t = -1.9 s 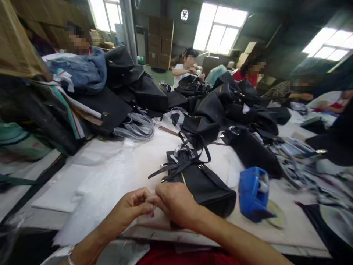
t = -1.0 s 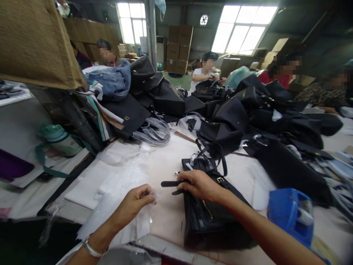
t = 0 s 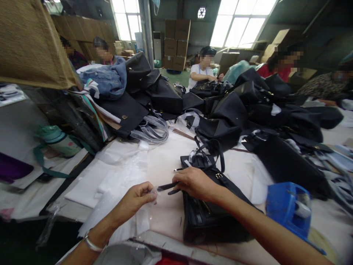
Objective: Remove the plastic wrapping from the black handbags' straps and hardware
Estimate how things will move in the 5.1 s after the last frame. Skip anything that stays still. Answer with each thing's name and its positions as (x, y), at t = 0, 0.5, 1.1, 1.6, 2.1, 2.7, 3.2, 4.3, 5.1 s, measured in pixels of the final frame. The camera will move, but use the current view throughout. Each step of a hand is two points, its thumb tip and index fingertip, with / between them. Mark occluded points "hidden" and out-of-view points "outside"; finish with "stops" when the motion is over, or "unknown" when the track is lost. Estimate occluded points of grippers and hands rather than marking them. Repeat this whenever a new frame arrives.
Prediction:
black handbag with gold zipper: (213, 212) (215, 210) (217, 206) (217, 200) (210, 204) (212, 216) stops
clear plastic strap sleeve: (145, 215) (145, 212) (146, 204) (150, 194) (166, 167) stops
clear plastic strap sleeve: hidden hidden hidden hidden hidden (140, 213) (143, 217) (141, 214) (154, 211)
left hand: (157, 195)/(156, 196) (159, 189)/(159, 192) (167, 177)/(165, 181) (175, 169)/(173, 172) (161, 172)/(163, 164) (139, 196)/(144, 188) (143, 202)/(147, 189) (128, 192)/(130, 179) (154, 213)/(151, 220)
right hand: (176, 187)/(176, 185) (177, 185)/(175, 185) (183, 176)/(181, 175) (184, 172)/(185, 171) (184, 169)/(184, 167) (145, 227)/(146, 223) (149, 226)/(153, 224) outside/(151, 263) (161, 210)/(168, 210)

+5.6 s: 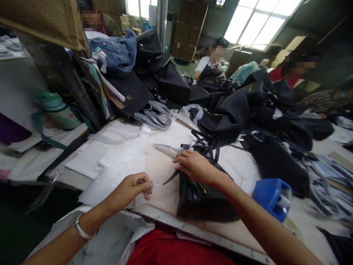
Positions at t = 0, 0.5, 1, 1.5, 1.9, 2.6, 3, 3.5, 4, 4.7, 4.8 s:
black handbag with gold zipper: (206, 193) (208, 193) (210, 193) (213, 190) (211, 186) (209, 186) (211, 184) (212, 183) (224, 199) (231, 213) (232, 214)
clear plastic strap sleeve: (165, 150) (165, 150) (165, 150) (165, 150) (165, 150) (165, 150) (160, 145) (159, 151) (174, 176) (164, 190) (163, 193)
clear plastic strap sleeve: (143, 197) (143, 196) (154, 183) (159, 177) (164, 173) (155, 157) (161, 149) (160, 152) (179, 181) (173, 206) (172, 210)
left hand: (153, 183)/(151, 188) (154, 181)/(152, 186) (160, 178)/(159, 180) (166, 171)/(163, 174) (174, 167)/(172, 171) (177, 152)/(176, 156) (180, 149)/(182, 151) (186, 150)/(185, 146) (177, 189)/(173, 190) (145, 239)/(141, 238) (142, 254)/(140, 251)
right hand: (177, 167)/(175, 164) (179, 166)/(180, 166) (178, 172)/(178, 170) (181, 167)/(179, 162) (183, 166)/(180, 163) (182, 150)/(186, 148) (188, 150)/(185, 150) (188, 155)/(191, 157) (199, 172)/(196, 172) (209, 180)/(202, 178) (208, 181)/(201, 179)

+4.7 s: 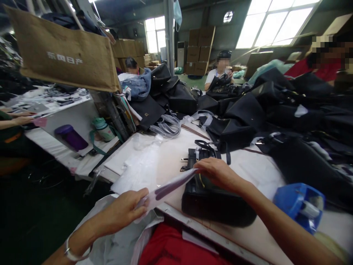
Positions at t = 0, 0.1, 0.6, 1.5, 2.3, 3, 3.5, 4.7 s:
black handbag with gold zipper: (216, 197) (217, 198) (217, 197) (213, 188) (217, 190) (219, 186) (220, 185) (222, 185)
clear plastic strap sleeve: (170, 185) (169, 187) (164, 198) (155, 190) (153, 190) (154, 189) (157, 190) (158, 190)
clear plastic strap sleeve: (170, 190) (169, 192) (168, 204) (157, 189) (159, 186) (161, 184) (166, 184) (168, 183)
left hand: (148, 208)/(146, 208) (145, 215)/(144, 215) (132, 217)/(140, 192) (166, 173)/(165, 186) (169, 171)/(168, 180) (171, 167)/(171, 176) (175, 165)/(174, 173) (176, 165)/(173, 172)
right hand: (200, 172)/(196, 171) (200, 172)/(195, 172) (193, 178)/(192, 178) (188, 173)/(188, 171) (189, 171)/(183, 165) (188, 170)/(179, 160) (186, 167)/(180, 165) (185, 164)/(187, 161)

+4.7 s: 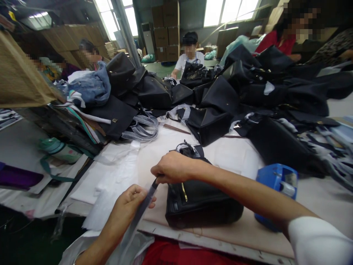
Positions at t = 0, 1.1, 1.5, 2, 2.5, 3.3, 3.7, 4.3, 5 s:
black handbag with gold zipper: (202, 199) (205, 198) (204, 196) (204, 194) (204, 192) (206, 186) (202, 188) stops
clear plastic strap sleeve: (137, 215) (144, 199) (142, 202) (144, 204) (145, 193) (155, 184) (161, 182) (157, 182) (163, 180)
clear plastic strap sleeve: (139, 217) (146, 202) (144, 204) (145, 206) (147, 195) (157, 186) (163, 184) (159, 184) (165, 182)
left hand: (147, 188)/(146, 196) (152, 179)/(151, 187) (152, 181)/(148, 189) (156, 176)/(154, 183) (159, 169)/(156, 175) (167, 160)/(163, 166) (172, 160)/(170, 165) (171, 156)/(170, 161) (179, 152)/(176, 158)
right hand: (158, 183)/(161, 178) (165, 173)/(162, 167) (175, 172)/(168, 168) (167, 178)/(162, 175) (169, 171)/(165, 166) (178, 159)/(177, 157) (177, 160)/(177, 160) (180, 160)/(177, 157) (178, 157)/(179, 155)

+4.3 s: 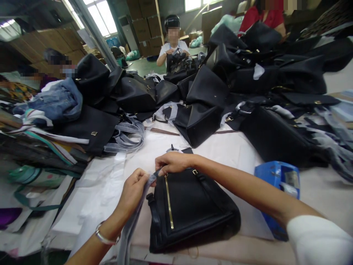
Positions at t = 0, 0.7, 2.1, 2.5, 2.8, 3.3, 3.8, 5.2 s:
black handbag with gold zipper: (191, 208) (190, 208) (188, 203) (189, 205) (190, 205) (191, 203) (192, 203) (194, 201)
clear plastic strap sleeve: (133, 212) (141, 207) (144, 204) (146, 206) (147, 205) (150, 197) (151, 192) (154, 188)
clear plastic strap sleeve: (136, 214) (143, 209) (149, 206) (150, 208) (151, 207) (153, 199) (154, 195) (158, 191)
left hand: (151, 173)/(150, 179) (159, 167)/(158, 174) (161, 183)/(163, 188) (164, 182)/(163, 186) (168, 178)/(166, 188) (170, 175)/(167, 182) (170, 173)/(166, 175) (177, 168)/(176, 163)
right hand: (161, 176)/(159, 172) (160, 172)/(162, 169) (168, 173)/(169, 170) (173, 174)/(171, 171) (175, 172)/(173, 174) (167, 162)/(162, 162) (169, 162)/(166, 162) (178, 162)/(171, 160)

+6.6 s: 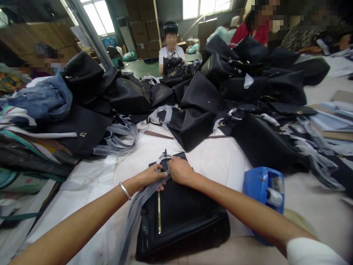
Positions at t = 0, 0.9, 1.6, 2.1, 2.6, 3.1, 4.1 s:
black handbag with gold zipper: (181, 213) (181, 212) (181, 213) (182, 217) (182, 217) (174, 232) outside
clear plastic strap sleeve: (138, 200) (130, 212) (135, 207) (139, 194) (131, 160) stops
clear plastic strap sleeve: (142, 203) (137, 212) (141, 207) (145, 192) (165, 143) stops
left hand: (168, 175)/(165, 169) (156, 175)/(158, 171) unknown
right hand: (171, 170)/(170, 167) (159, 170)/(159, 169) (164, 167)/(162, 165) (117, 251)/(131, 246) (192, 132)/(191, 131) (236, 218)/(227, 194) (157, 218)/(156, 220)

